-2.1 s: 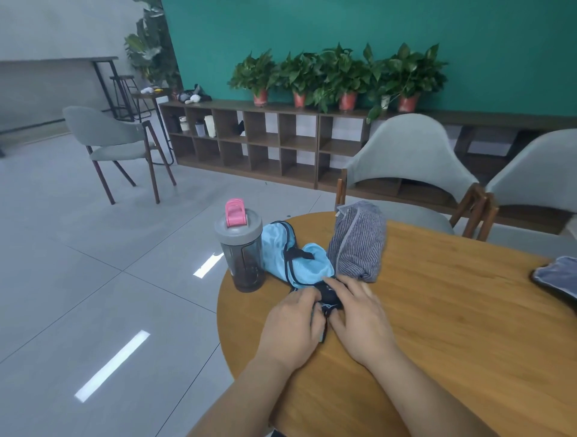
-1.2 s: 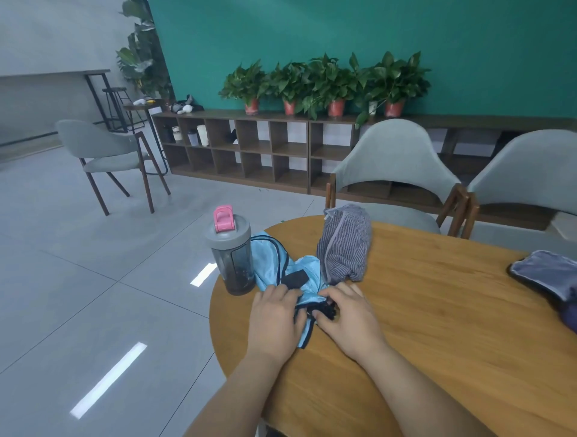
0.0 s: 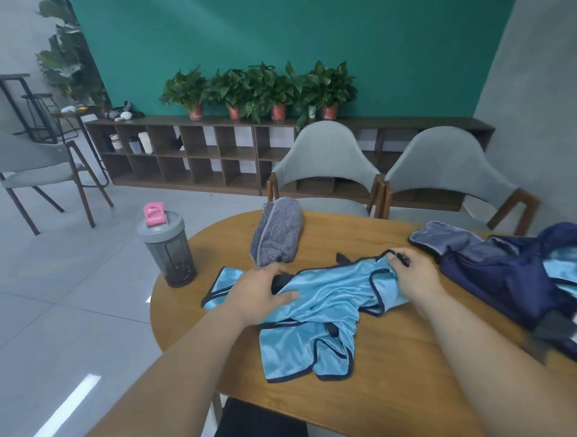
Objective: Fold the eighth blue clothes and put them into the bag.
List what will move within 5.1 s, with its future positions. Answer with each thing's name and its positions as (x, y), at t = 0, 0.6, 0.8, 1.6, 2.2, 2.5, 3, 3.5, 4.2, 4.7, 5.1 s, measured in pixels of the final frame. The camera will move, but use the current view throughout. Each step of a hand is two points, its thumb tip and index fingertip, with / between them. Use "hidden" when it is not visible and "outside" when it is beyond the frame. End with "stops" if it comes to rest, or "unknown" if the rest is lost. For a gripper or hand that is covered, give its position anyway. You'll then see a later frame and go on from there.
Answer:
light blue sports vest with dark trim: (317, 306) (307, 288) (300, 287) (341, 339) (364, 272) (352, 272) (374, 258) (388, 261) (368, 261) (374, 258) (373, 265)
left hand: (298, 293)/(286, 272) (251, 247)/(241, 257) (248, 244)/(236, 245) (359, 317)/(348, 293) (342, 288)/(332, 258) (329, 287)/(322, 271) (315, 293)/(312, 269) (331, 295)/(331, 279) (341, 277)/(331, 265) (327, 275)/(322, 251) (318, 287)/(313, 267)
right hand: (388, 254)/(386, 255) (426, 225)/(411, 222) (386, 235)/(379, 234) (400, 252)/(377, 247) (403, 228)/(390, 185) (366, 286)/(380, 262) (379, 268)/(374, 271) (411, 238)/(405, 235) (366, 290)/(370, 280) (397, 292)/(392, 271) (420, 287)/(415, 269)

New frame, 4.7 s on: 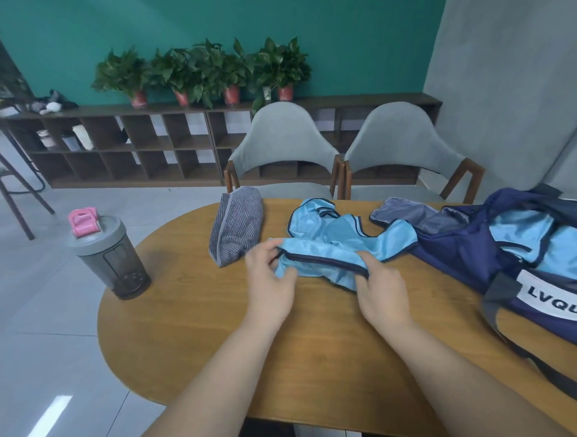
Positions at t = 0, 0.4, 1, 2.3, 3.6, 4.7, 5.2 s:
light blue sports vest with dark trim: (335, 243) (335, 250) (332, 251) (332, 253) (344, 262) (353, 203) (361, 169)
left hand: (290, 266)/(282, 242) (283, 278)/(276, 259) (280, 290)/(282, 264) (288, 284)/(281, 267) (266, 278)/(271, 269) (238, 147)/(231, 139) outside/(214, 1)
right hand: (360, 274)/(355, 253) (382, 266)/(376, 249) (337, 281)/(333, 255) (323, 278)/(323, 273) (413, 284)/(419, 275) (497, 111)/(482, 103) outside

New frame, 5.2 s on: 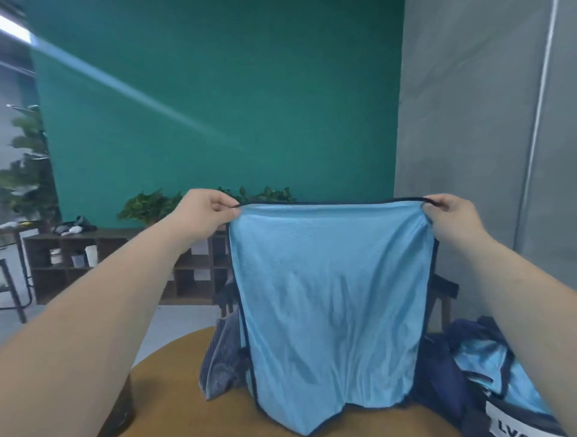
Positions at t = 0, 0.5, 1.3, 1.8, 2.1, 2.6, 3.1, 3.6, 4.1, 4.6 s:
light blue sports vest with dark trim: (329, 306) (316, 295) (318, 284) (317, 276) (338, 331) (372, 397) (361, 419) (366, 419) (371, 411) (374, 412)
left hand: (239, 209)/(237, 208) (231, 191)/(230, 194) (215, 185)/(218, 185) (214, 170)/(212, 183) (266, 286)/(261, 290) (316, 413)/(312, 411) outside (339, 432)/(344, 429) (373, 370)/(375, 369) (376, 373)/(376, 370)
right hand: (428, 204)/(419, 203) (407, 188)/(405, 187) (406, 171)/(405, 171) (410, 176)/(409, 174) (384, 198)/(381, 199) (389, 308)/(388, 317) (405, 403)/(399, 406) (432, 423)/(422, 421) (448, 434)/(437, 426) (440, 427)/(433, 420)

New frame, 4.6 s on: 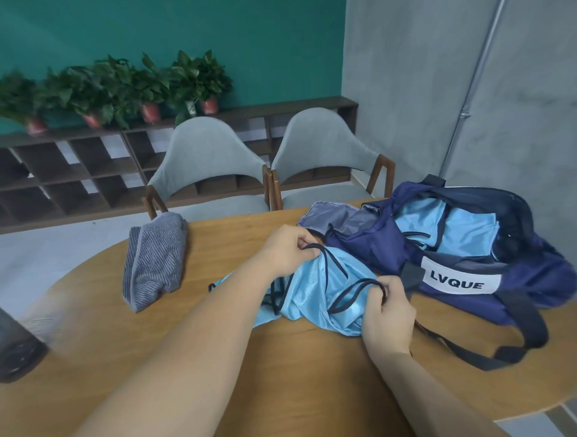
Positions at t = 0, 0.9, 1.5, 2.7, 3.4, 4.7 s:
light blue sports vest with dark trim: (316, 290) (248, 182) (178, 34) (243, 265) (241, 269) (256, 310)
left hand: (317, 253)/(317, 250) (45, 23)/(45, 29) outside (156, 325)/(155, 320) (152, 343)/(153, 331) (151, 292)/(147, 290)
right hand: (379, 290)/(372, 286) outside outside (337, 291)/(337, 289) (342, 301)/(339, 293) (338, 257)/(338, 253)

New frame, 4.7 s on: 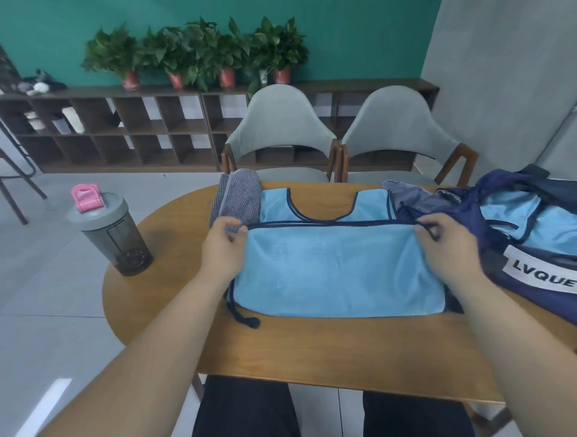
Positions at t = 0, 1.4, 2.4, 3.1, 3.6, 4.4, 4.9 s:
light blue sports vest with dark trim: (332, 261) (339, 326) (333, 321) (349, 312) (341, 304) (344, 307) (336, 323)
left hand: (245, 227)/(240, 226) (266, 276)/(262, 253) (295, 262)/(281, 242) (378, 240)/(366, 234) (367, 228)/(360, 222) (328, 238)/(338, 228) (263, 269)/(259, 254)
right hand: (418, 228)/(418, 225) (421, 296)/(412, 281) (388, 255)/(389, 244) (407, 248)/(398, 248) (400, 228)/(405, 225) (387, 257)/(385, 246) (393, 264)/(395, 255)

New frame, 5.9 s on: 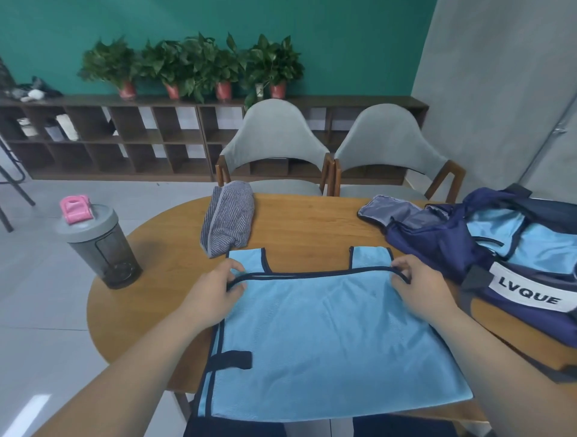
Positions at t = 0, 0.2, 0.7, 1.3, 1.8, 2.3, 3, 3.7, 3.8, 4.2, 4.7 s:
light blue sports vest with dark trim: (325, 341) (322, 336) (321, 314) (315, 309) (321, 305) (328, 313) (351, 314) (351, 314) (346, 316) (324, 305) (308, 309)
left hand: (243, 282)/(243, 273) (235, 269)/(231, 260) (235, 261)/(246, 259) (252, 259)/(250, 243) (288, 272)/(266, 251) (282, 284)/(280, 265) (245, 328)/(242, 304) (171, 324)/(188, 296) (189, 314)/(208, 284) (278, 313)/(262, 282) (283, 303)/(271, 267)
right hand: (392, 275)/(393, 267) (401, 268)/(399, 262) (397, 258)/(391, 254) (383, 272)/(380, 250) (358, 266)/(367, 248) (349, 275)/(359, 255) (254, 323)/(254, 294) (243, 332)/(247, 298) (234, 339)/(240, 300) (314, 294)/(316, 271) (348, 300)/(355, 273)

